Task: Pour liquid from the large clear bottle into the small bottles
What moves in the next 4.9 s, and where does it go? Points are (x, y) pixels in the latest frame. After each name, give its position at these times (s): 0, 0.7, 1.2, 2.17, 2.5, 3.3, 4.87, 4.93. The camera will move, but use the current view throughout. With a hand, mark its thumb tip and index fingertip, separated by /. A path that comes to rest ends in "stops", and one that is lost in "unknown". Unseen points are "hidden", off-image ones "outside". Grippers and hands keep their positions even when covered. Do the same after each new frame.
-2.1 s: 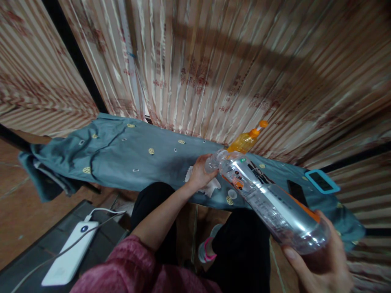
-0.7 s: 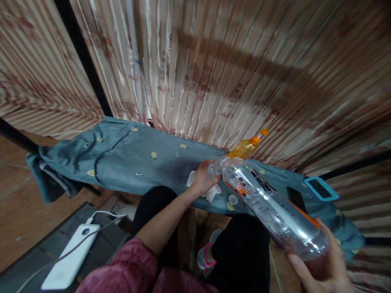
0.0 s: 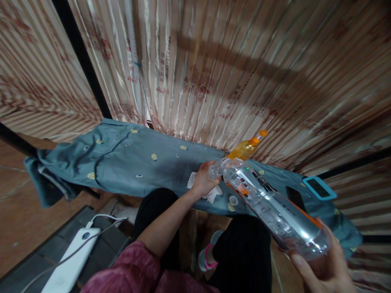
right hand: (286, 246)/(315, 223) (288, 243)/(317, 222) (288, 242)/(318, 221) (288, 241)/(318, 220) (287, 240)/(318, 219) (288, 239)/(318, 220) (296, 248)/(317, 225) (297, 247)/(318, 226)

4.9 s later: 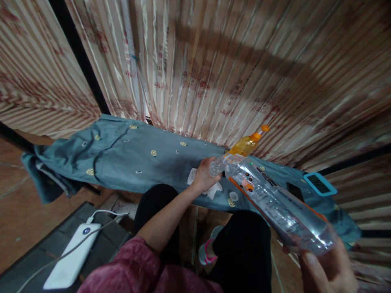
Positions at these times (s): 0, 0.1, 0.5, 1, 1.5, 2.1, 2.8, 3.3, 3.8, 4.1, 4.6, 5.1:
right hand: (296, 243)/(317, 220) (298, 242)/(319, 221) (303, 242)/(319, 223) (296, 239)/(321, 222) (299, 242)/(323, 225) (296, 240)/(324, 222) (296, 241)/(325, 223) (298, 242)/(329, 225) (296, 243)/(326, 226) (296, 242)/(328, 223) (299, 238)/(332, 221) (300, 239)/(333, 222)

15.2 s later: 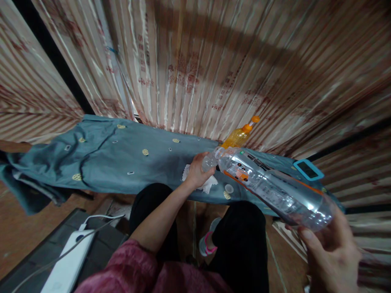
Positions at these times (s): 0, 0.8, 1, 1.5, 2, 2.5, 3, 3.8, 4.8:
large clear bottle with silver and orange label: (275, 189) (273, 187) (273, 187) (274, 187) (275, 189) (274, 190) (273, 195) (270, 202) (268, 196)
left hand: (214, 169)/(210, 155) (214, 168)/(210, 155) (214, 168)/(210, 155) (214, 168)/(210, 155) (214, 169)/(211, 155) (214, 169)/(211, 156) (214, 170)/(211, 157) (217, 171)/(210, 157) (211, 177)/(205, 156)
right hand: (292, 220)/(320, 196) (292, 220)/(321, 196) (294, 219)/(321, 196) (294, 219)/(320, 195) (293, 218)/(321, 196) (292, 221)/(315, 201) (291, 226)/(314, 205) (283, 232)/(313, 212) (284, 220)/(311, 204)

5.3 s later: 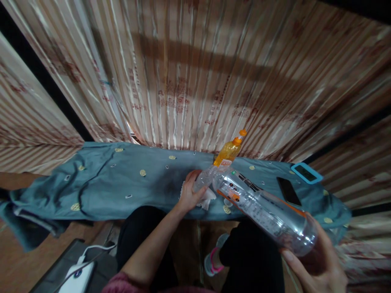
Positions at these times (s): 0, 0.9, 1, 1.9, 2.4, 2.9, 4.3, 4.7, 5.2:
large clear bottle with silver and orange label: (264, 210) (264, 208) (264, 208) (266, 207) (267, 207) (270, 208) stops
right hand: (279, 241)/(306, 217) (286, 245)/(305, 219) (287, 246)/(306, 220) (284, 236)/(311, 213) (286, 238)/(311, 212) (287, 240)/(315, 212) (290, 234)/(317, 209) (289, 235)/(318, 210) (289, 240)/(318, 211)

